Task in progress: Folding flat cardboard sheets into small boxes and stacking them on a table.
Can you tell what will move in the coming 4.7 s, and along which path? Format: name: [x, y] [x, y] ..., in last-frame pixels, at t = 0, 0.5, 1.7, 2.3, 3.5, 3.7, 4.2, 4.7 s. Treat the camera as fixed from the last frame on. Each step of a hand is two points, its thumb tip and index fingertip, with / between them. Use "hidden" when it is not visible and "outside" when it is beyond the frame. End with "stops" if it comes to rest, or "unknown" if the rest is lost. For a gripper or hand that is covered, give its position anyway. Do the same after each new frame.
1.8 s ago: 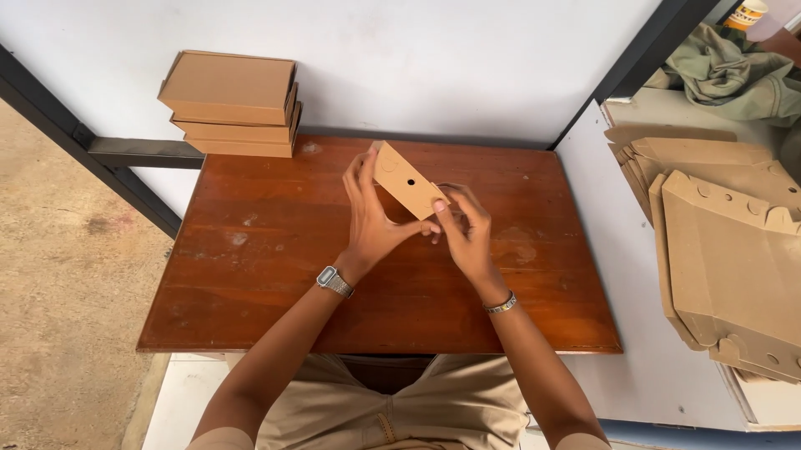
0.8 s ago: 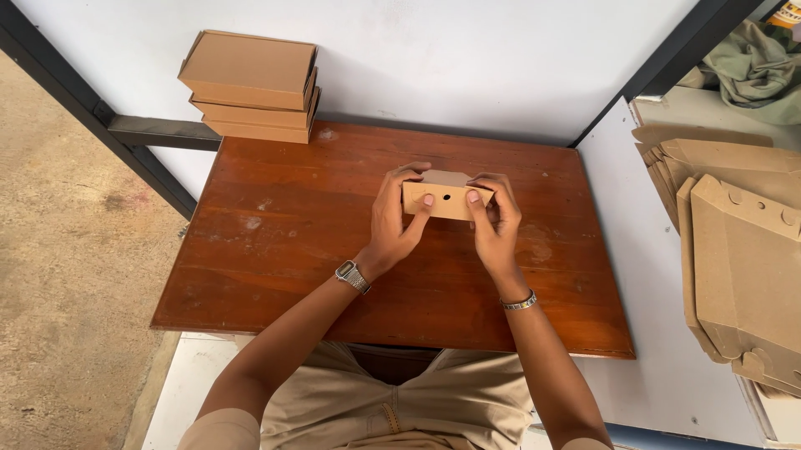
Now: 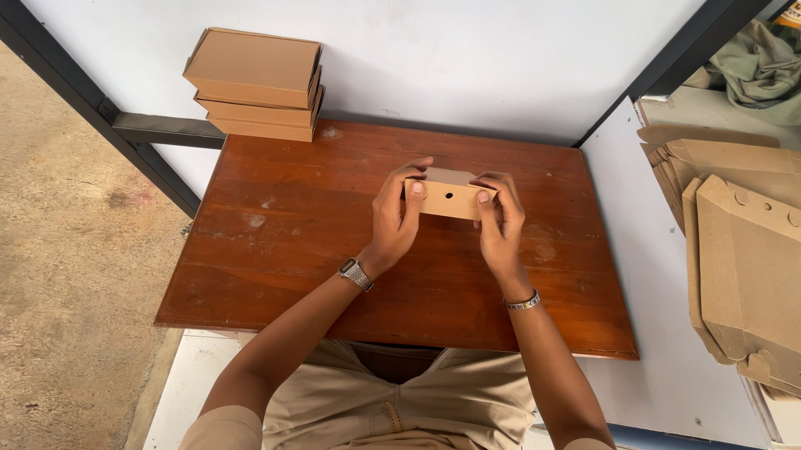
brown cardboard box: [449, 195] [449, 194] [455, 185] [448, 183] [484, 183] [477, 184] [486, 181] [481, 189]
left hand: [415, 182]/[425, 176] [422, 184]/[427, 183] [422, 190]/[416, 148] [431, 190]/[439, 193] [428, 171]/[437, 158] [425, 170]/[435, 161] [426, 176]/[441, 188] [426, 174]/[440, 176]
right hand: [485, 192]/[472, 182] [489, 188]/[474, 187] [478, 196]/[504, 156] [458, 204]/[476, 204] [522, 184]/[561, 149] [512, 184]/[522, 163] [439, 217]/[439, 215] [545, 187]/[544, 184]

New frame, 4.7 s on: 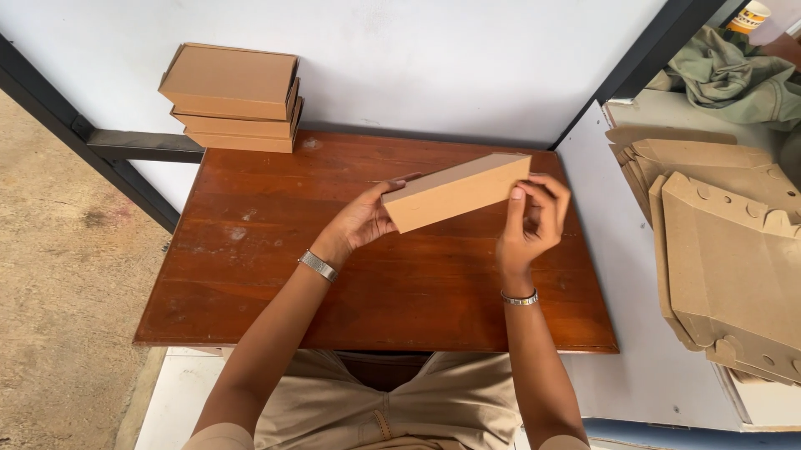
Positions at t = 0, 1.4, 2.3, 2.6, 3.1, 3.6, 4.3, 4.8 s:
brown cardboard box: [458, 193] [418, 182] [409, 159] [410, 142] [411, 145] [415, 151] [421, 174] [424, 177]
left hand: [404, 180]/[419, 181] [346, 152]/[358, 160] [389, 173]/[382, 166] [382, 171]/[382, 161] [383, 169]/[380, 153] [379, 163]/[368, 167] [386, 164]/[368, 156] [434, 216]/[425, 167]
right hand: [518, 188]/[517, 185] [483, 189]/[483, 177] [469, 185]/[471, 167] [465, 186]/[468, 168] [467, 186]/[472, 166] [474, 185]/[479, 163] [444, 198]/[452, 172] [434, 203]/[437, 181]

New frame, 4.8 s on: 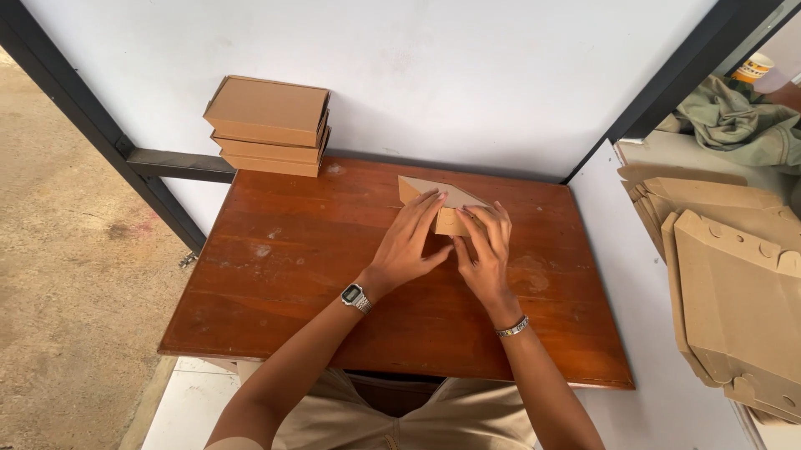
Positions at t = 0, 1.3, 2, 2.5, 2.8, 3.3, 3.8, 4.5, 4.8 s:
brown cardboard box: [444, 205] [441, 208] [454, 208] [445, 193] [445, 199] [441, 195] [453, 217] stops
left hand: [452, 243]/[447, 196] [439, 231]/[444, 209] [441, 225]/[427, 190] [441, 229]/[434, 205] [440, 231]/[437, 210] [434, 226]/[432, 205] [445, 232]/[436, 204] [435, 225]/[428, 204] [439, 225]/[424, 186]
right hand: [453, 231]/[457, 210] [450, 233]/[453, 211] [479, 224]/[505, 194] [463, 229]/[471, 207] [438, 242]/[434, 225] [440, 238]/[437, 221] [448, 238]/[447, 228] [481, 227]/[504, 191] [473, 228]/[500, 198]

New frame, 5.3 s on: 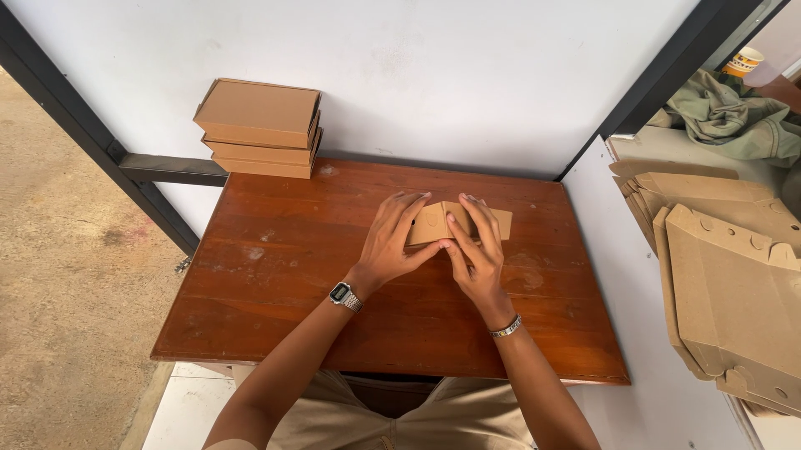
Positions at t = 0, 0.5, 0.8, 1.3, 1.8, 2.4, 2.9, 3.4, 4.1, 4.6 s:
brown cardboard box: [454, 224] [451, 223] [438, 211] [437, 208] [457, 190] [445, 183] [428, 180] [459, 206] [425, 183] [421, 186]
left hand: [445, 242]/[432, 195] [439, 237]/[416, 198] [420, 223]/[395, 188] [419, 224]/[393, 189] [432, 223]/[397, 162] [392, 192]/[382, 164] [405, 201]/[374, 157] [426, 221]/[410, 182] [371, 193]/[367, 169] [373, 182]/[364, 177]
right hand: [442, 238]/[445, 214] [458, 229]/[456, 224] [484, 212]/[482, 208] [505, 205]/[502, 203] [510, 209]/[513, 198] [506, 206]/[524, 189] [463, 218]/[465, 213] [438, 233]/[435, 230] [452, 222]/[454, 218] [469, 217]/[474, 209]

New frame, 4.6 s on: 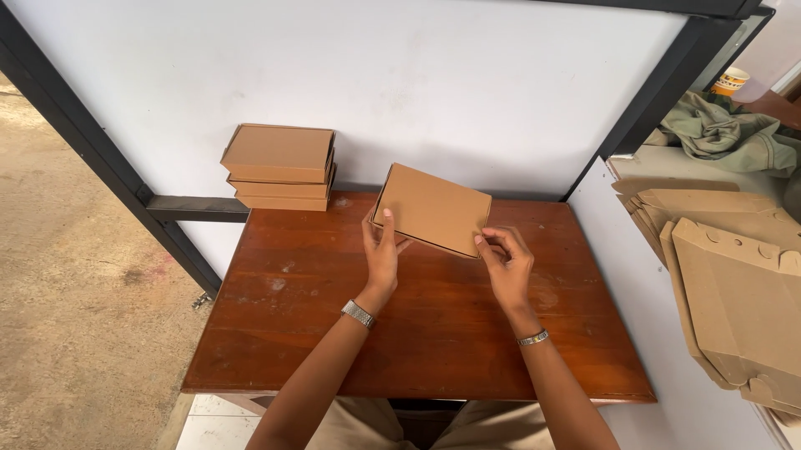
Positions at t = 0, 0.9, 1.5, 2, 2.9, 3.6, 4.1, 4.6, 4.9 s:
brown cardboard box: [432, 211] [443, 214] [430, 206] [429, 208] [417, 202] [430, 217] [434, 224] [429, 226] [433, 235]
left hand: [387, 210]/[378, 205] [445, 247]/[427, 218] [448, 242]/[414, 204] [446, 239]/[414, 203] [420, 244]/[395, 203] [429, 227]/[412, 197] [403, 208]/[427, 219] [405, 208]/[427, 217] [407, 215]/[426, 227]
right hand: [479, 239]/[484, 230] [504, 225]/[507, 230] [479, 234]/[478, 234] [480, 235]/[477, 238] [474, 236]/[477, 225] [461, 253]/[464, 254] [468, 249]/[470, 260] [463, 250]/[463, 256] [469, 248]/[468, 253]

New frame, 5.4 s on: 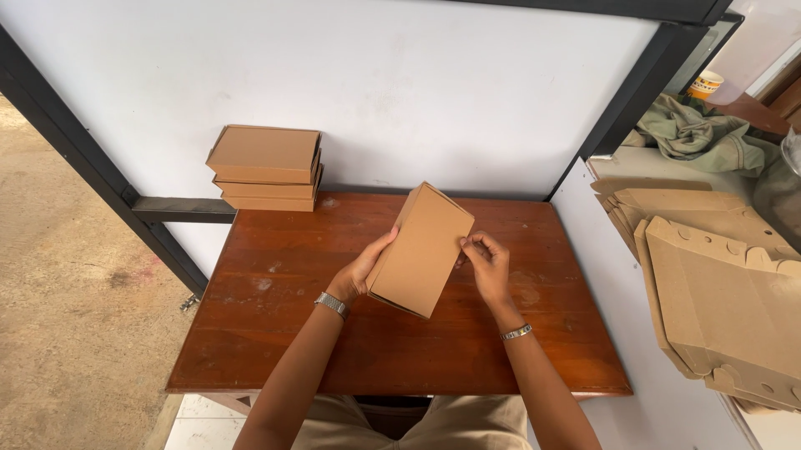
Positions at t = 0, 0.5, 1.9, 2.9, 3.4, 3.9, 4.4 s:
brown cardboard box: [419, 250] [414, 257] [389, 289] [374, 282] [411, 303] [393, 292] [395, 260]
left hand: [399, 225]/[413, 240] [396, 231]/[409, 245] [373, 252]/[383, 242] [320, 287]/[334, 273] [326, 286]/[339, 270] [327, 287]/[340, 270] [377, 236]/[389, 219]
right hand: [463, 240]/[463, 248] [470, 233]/[470, 239] [435, 261]/[440, 260] [433, 253]/[439, 238] [372, 329]/[365, 284] [423, 253]/[422, 219] [377, 319]/[382, 277]

